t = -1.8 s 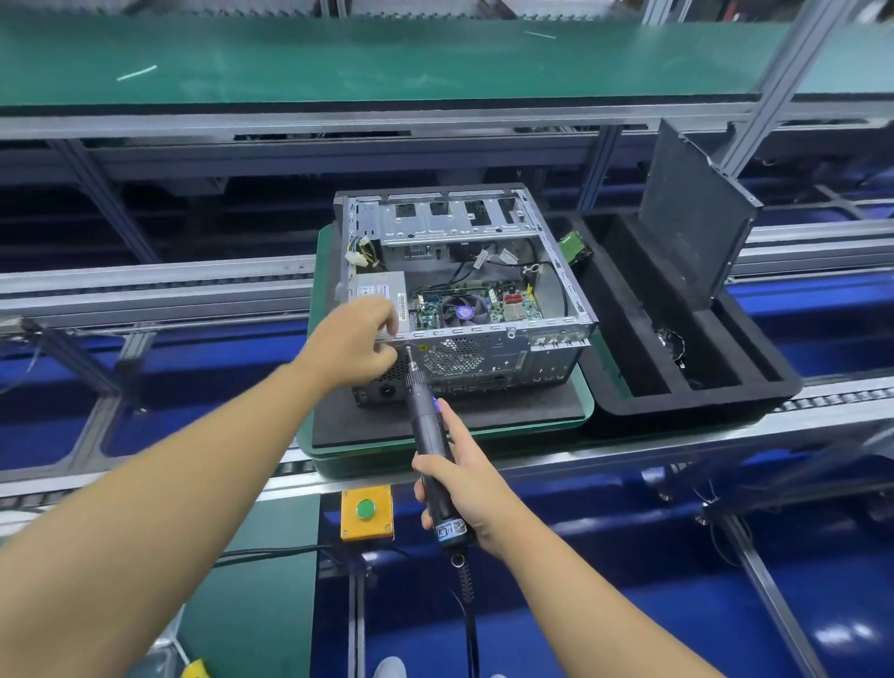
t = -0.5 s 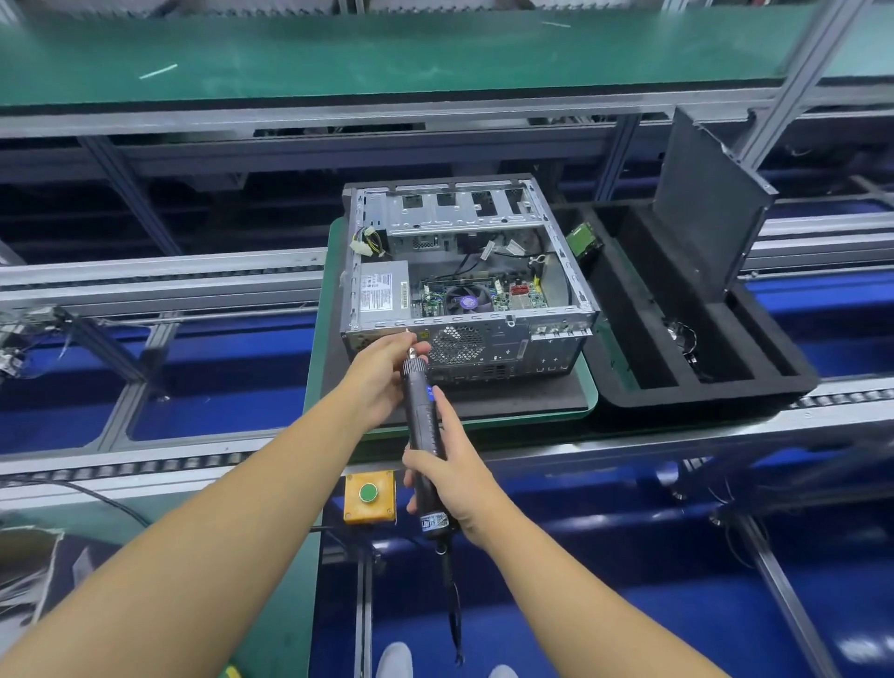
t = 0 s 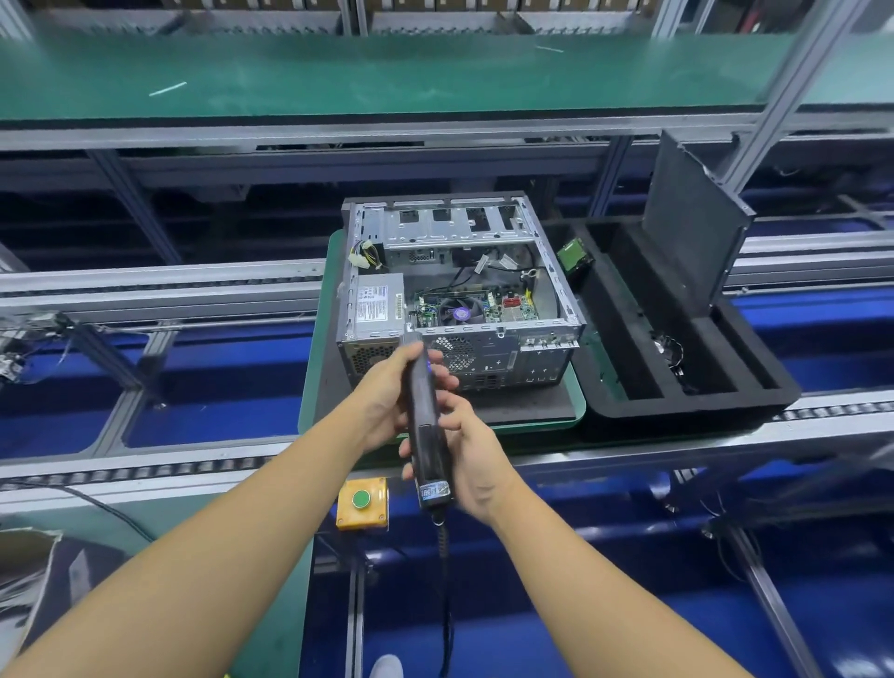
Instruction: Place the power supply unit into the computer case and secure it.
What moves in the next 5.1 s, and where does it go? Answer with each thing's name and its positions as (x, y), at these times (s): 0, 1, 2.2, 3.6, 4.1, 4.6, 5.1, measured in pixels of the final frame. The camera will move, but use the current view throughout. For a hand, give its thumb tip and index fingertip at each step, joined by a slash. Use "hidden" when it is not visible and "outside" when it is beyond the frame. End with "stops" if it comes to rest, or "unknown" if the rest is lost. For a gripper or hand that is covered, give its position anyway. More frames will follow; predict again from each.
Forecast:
black electric screwdriver: (425, 417) (378, 414) (431, 441) (416, 438) (419, 436) (422, 439) (427, 438)
left hand: (421, 344)/(441, 360) (354, 303)/(397, 336) (417, 305)/(390, 271) (410, 310)/(392, 273) stops
right hand: (429, 423)/(416, 399) (408, 479)/(389, 399) (410, 481)/(418, 460) (392, 469)/(406, 452) (403, 473)/(418, 435) (405, 475)/(419, 443) (408, 476)/(424, 442)

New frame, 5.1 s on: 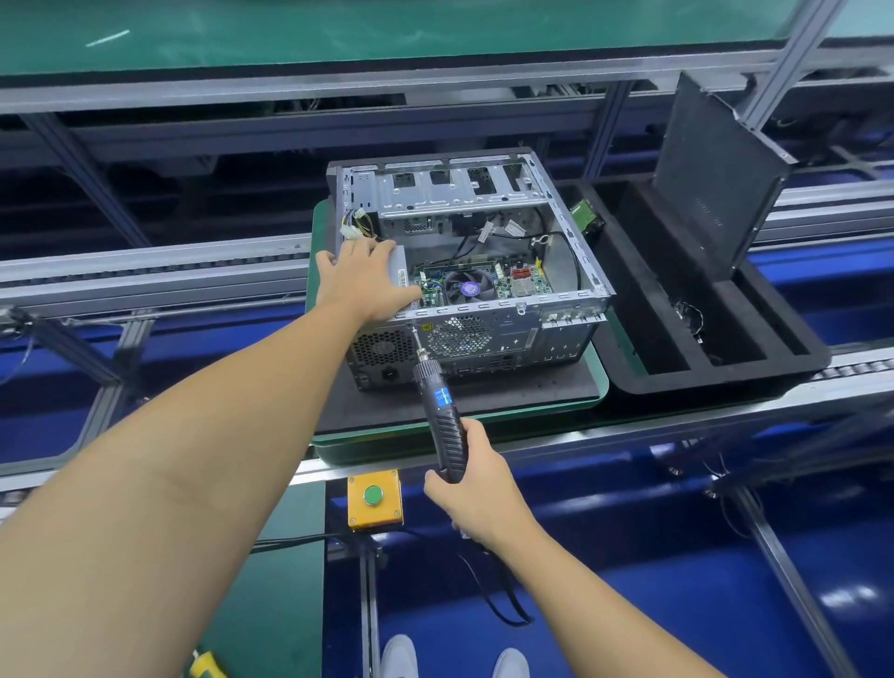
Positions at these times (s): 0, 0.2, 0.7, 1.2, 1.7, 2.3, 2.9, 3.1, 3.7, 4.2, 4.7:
black electric screwdriver: (447, 431) (448, 430) (449, 429) (438, 426) (423, 439) (424, 440) stops
right hand: (430, 474)/(444, 435) (434, 472)/(444, 428) (432, 472)/(435, 434) (420, 468)/(436, 449) (389, 447)/(404, 447) (392, 456)/(405, 451) (397, 456)/(411, 447) (398, 457)/(411, 448) (406, 461)/(418, 452) (396, 463)/(410, 450) (397, 462)/(412, 451)

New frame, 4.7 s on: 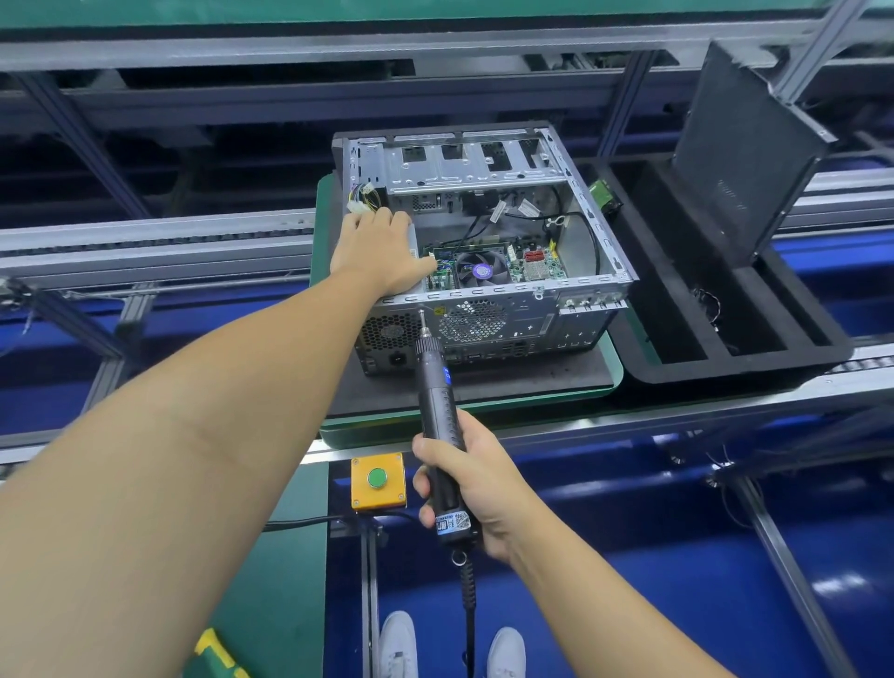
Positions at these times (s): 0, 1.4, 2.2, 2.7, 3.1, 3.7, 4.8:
black electric screwdriver: (440, 425) (454, 461) (455, 470) (450, 465) (453, 469) (456, 479) (447, 478)
gray power supply unit: (390, 257) (390, 265) (385, 264) (387, 265) (387, 269) (388, 277) (388, 277)
left hand: (429, 257)/(399, 227) (389, 254)/(385, 239) (431, 248)/(409, 237) (422, 247)/(411, 252) (423, 253)/(411, 256) (421, 259)/(408, 263) (418, 263)/(410, 233)
right hand: (405, 447)/(420, 436) (430, 498)/(436, 463) (435, 498)/(440, 456) (430, 492)/(436, 450) (431, 495)/(435, 464) (437, 505)/(441, 463) (422, 505)/(431, 471)

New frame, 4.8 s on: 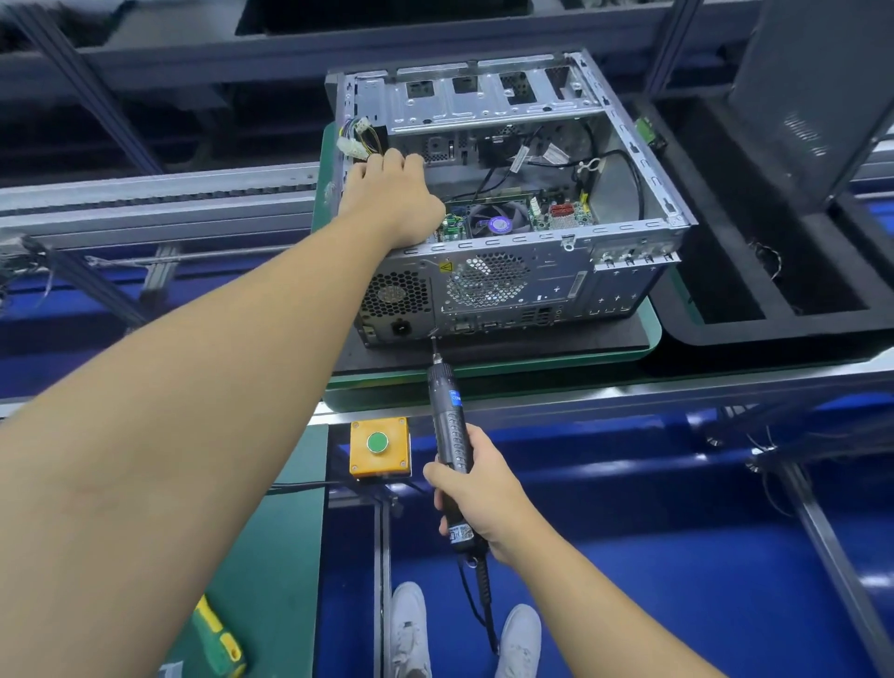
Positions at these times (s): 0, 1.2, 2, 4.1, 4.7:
gray power supply unit: (390, 217) (389, 215) (391, 221) hidden (373, 190)
left hand: (422, 199)/(415, 166) (433, 204)/(414, 171) (422, 201)/(414, 218) unknown
right hand: (422, 471)/(434, 435) (418, 465)/(434, 429) (419, 471)/(440, 420) (431, 467)/(440, 416) (441, 475)/(449, 418)

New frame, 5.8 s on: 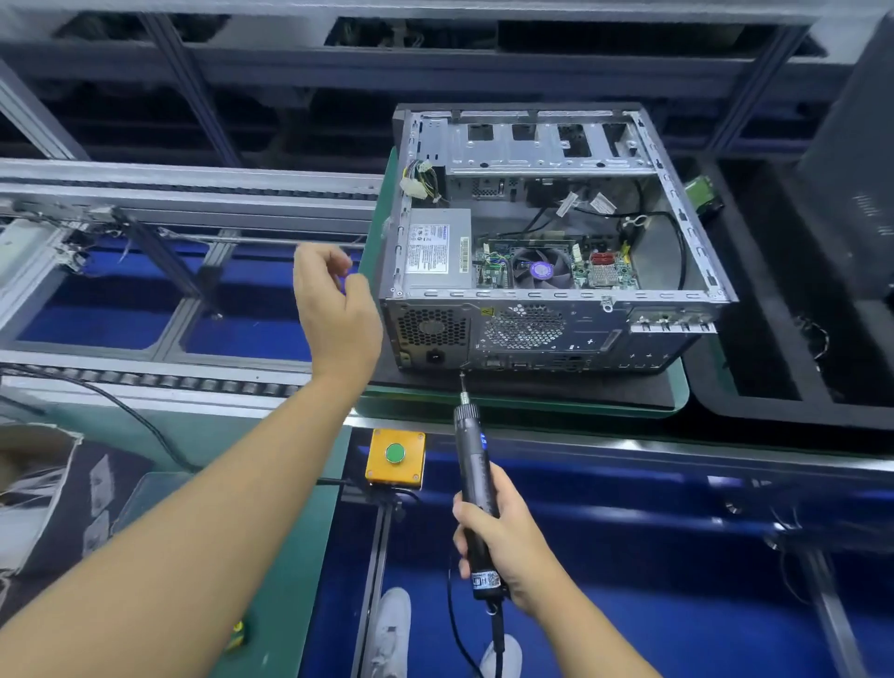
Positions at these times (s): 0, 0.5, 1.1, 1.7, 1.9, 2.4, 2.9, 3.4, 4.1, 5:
black electric screwdriver: (476, 486) (471, 493) (488, 466) (363, 465) (276, 515) (232, 549) (197, 575) (248, 533) stops
gray power supply unit: (437, 250) (437, 250) (437, 250) (437, 250) (437, 250) (437, 250) (437, 250) (437, 250) (438, 230) (435, 244)
left hand: (349, 286)/(348, 272) (410, 384)/(416, 375) (424, 410)/(418, 364) (340, 467)/(363, 455) (274, 507)/(300, 491) (237, 532)/(240, 525) (210, 466)/(218, 474) (360, 290)/(381, 316) (436, 284)/(448, 312) (465, 301)/(424, 324)
right hand: (450, 512)/(454, 471) (448, 525)/(452, 467) (466, 493)/(468, 432) (356, 479)/(356, 435) (279, 530)/(285, 486) (240, 547)/(246, 525) (223, 491)/(225, 494) (378, 258)/(373, 271) (436, 225)/(448, 184) (437, 209)/(436, 209)

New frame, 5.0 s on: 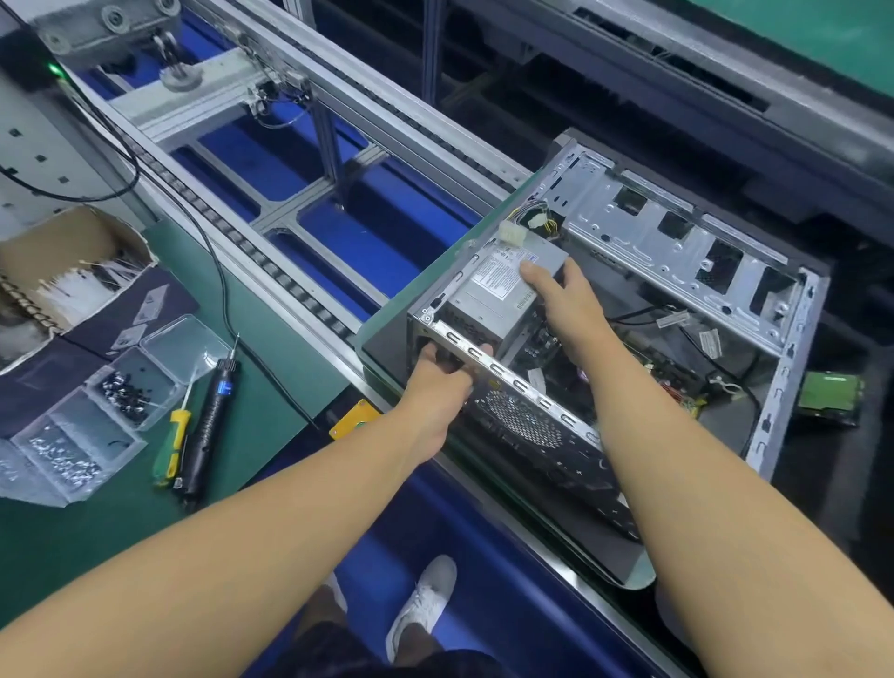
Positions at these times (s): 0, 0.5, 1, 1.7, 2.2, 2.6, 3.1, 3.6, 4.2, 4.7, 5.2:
gray power supply unit: (504, 288) (512, 283) (510, 282) (502, 289) (500, 288) (491, 297) (495, 294) (493, 293) (493, 294) stops
left hand: (493, 357)/(454, 348) (495, 358)/(475, 361) (514, 332)/(493, 346) (451, 376)/(452, 368) (406, 296)/(426, 338) (402, 298)/(423, 344) (407, 297)/(432, 351) (406, 297)/(459, 341) (403, 291)/(426, 338) (486, 313)/(464, 329) (479, 308)/(454, 330)
right hand: (522, 260)/(530, 254) (535, 269)/(536, 265) (547, 259)/(540, 263) (530, 252)/(528, 263) (530, 248)/(517, 275) (511, 264)/(499, 290) (514, 253)/(502, 277) (513, 255)/(494, 278) (518, 252)/(501, 275) (525, 243)/(507, 272) (494, 249)/(495, 263)

